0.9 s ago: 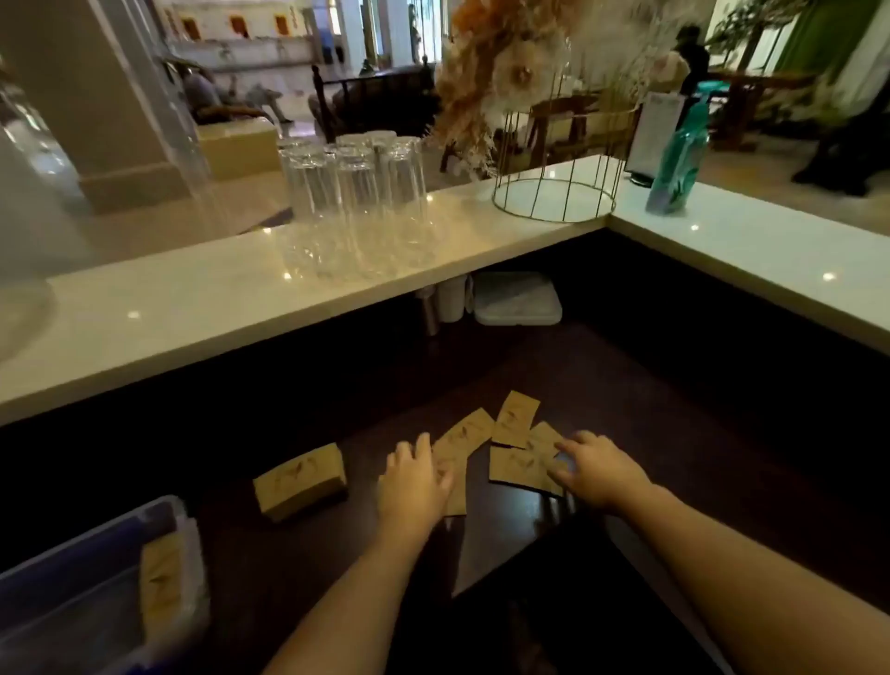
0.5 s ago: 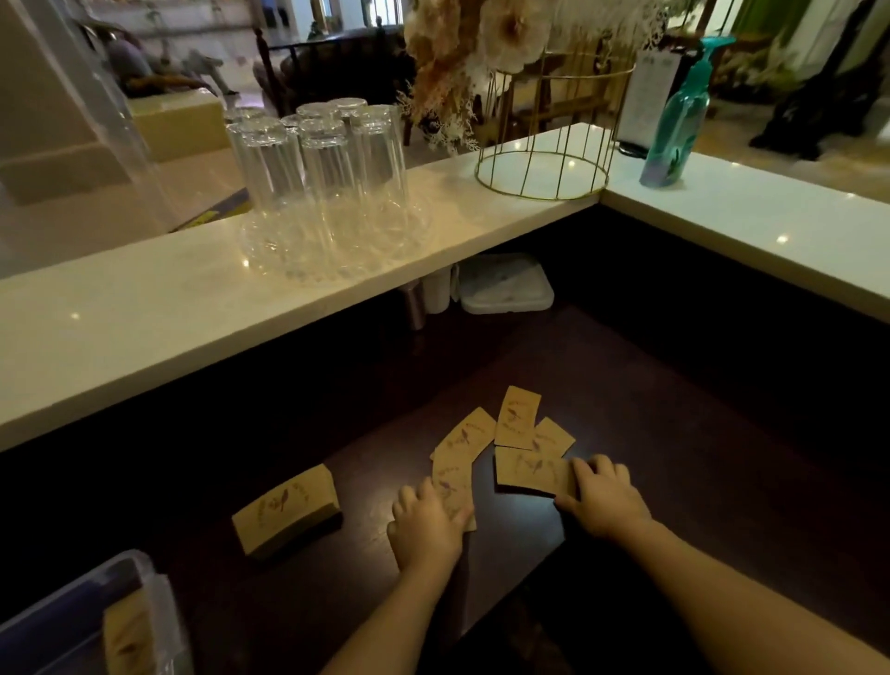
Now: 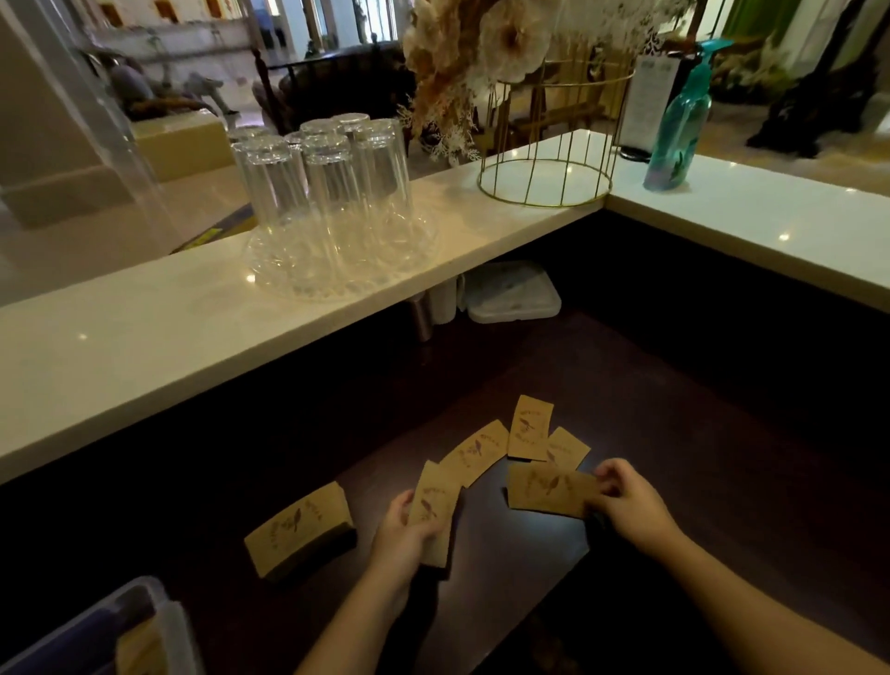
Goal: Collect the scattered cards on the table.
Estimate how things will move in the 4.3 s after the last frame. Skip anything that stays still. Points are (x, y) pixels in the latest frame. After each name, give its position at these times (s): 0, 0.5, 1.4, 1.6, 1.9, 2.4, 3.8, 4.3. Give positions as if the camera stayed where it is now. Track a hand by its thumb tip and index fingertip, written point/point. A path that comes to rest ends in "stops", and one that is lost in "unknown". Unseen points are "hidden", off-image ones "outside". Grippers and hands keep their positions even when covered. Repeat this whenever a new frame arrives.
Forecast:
brown printed card: (434, 511) (454, 516) hidden hidden hidden hidden hidden hidden
brown printed card: (551, 488) (479, 543) (454, 494) (466, 472) hidden hidden hidden hidden
brown printed card: (563, 450) (563, 450) (557, 475) (495, 502) (463, 520) (425, 508) hidden hidden
brown printed card: (530, 427) (530, 427) (530, 427) (530, 427) (526, 426) (543, 444) (422, 518) hidden
brown printed card: (474, 452) (474, 452) (474, 452) (474, 452) (474, 452) (474, 452) (467, 468) (418, 580)
left hand: (436, 520)/(426, 491) (472, 554)/(479, 529) (439, 473)/(466, 480) (473, 490)/(485, 485) (464, 532)/(466, 500) (416, 501)/(434, 496) (390, 495)/(427, 495) (414, 613)/(416, 547)
right hand: (587, 499)/(593, 479) (497, 499)/(498, 479) (575, 459)/(579, 448) (514, 469)/(515, 451) (513, 424)/(519, 409) (540, 437)/(565, 410) (488, 444)/(485, 441) (426, 562)/(411, 523)

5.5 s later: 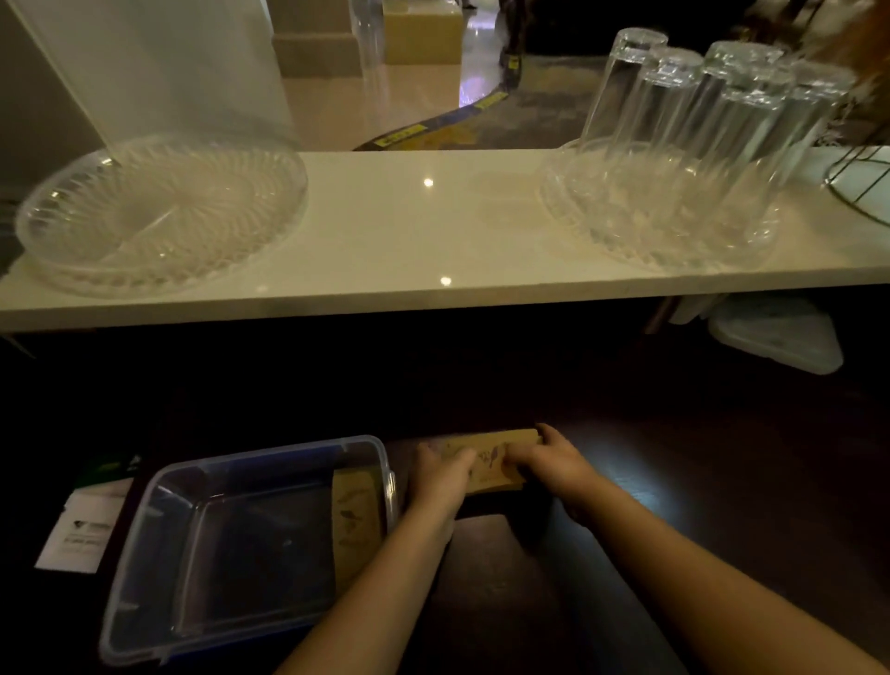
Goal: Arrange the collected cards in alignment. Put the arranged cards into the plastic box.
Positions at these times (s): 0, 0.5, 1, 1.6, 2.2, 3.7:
stack of brown cards: (487, 462) (506, 487) (523, 515) (529, 517) (546, 578) (298, 524)
left hand: (472, 456)/(447, 446) (493, 498)/(468, 445) (511, 552)/(500, 486) (512, 554)/(495, 484) (556, 652)/(519, 592) (294, 518)/(299, 515)
right hand: (503, 458)/(529, 423) (523, 509)/(530, 433) (540, 558)/(541, 478) (552, 549)/(560, 472) (571, 602)/(547, 520) (378, 510)/(378, 491)

